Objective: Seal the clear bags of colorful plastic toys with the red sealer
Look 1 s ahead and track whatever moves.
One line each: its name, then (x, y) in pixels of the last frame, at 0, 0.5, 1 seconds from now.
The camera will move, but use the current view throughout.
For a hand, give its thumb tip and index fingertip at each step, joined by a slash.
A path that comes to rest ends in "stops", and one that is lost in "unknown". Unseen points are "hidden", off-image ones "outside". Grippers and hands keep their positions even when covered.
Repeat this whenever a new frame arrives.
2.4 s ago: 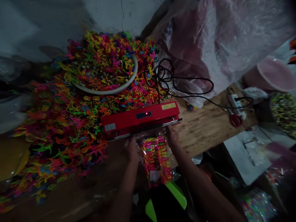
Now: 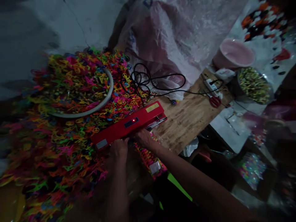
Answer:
left hand: (128, 138)/(124, 142) (117, 132)/(119, 133) (135, 171)/(132, 176)
right hand: (135, 137)/(135, 138) (136, 138)/(139, 140) (155, 137)/(158, 137)

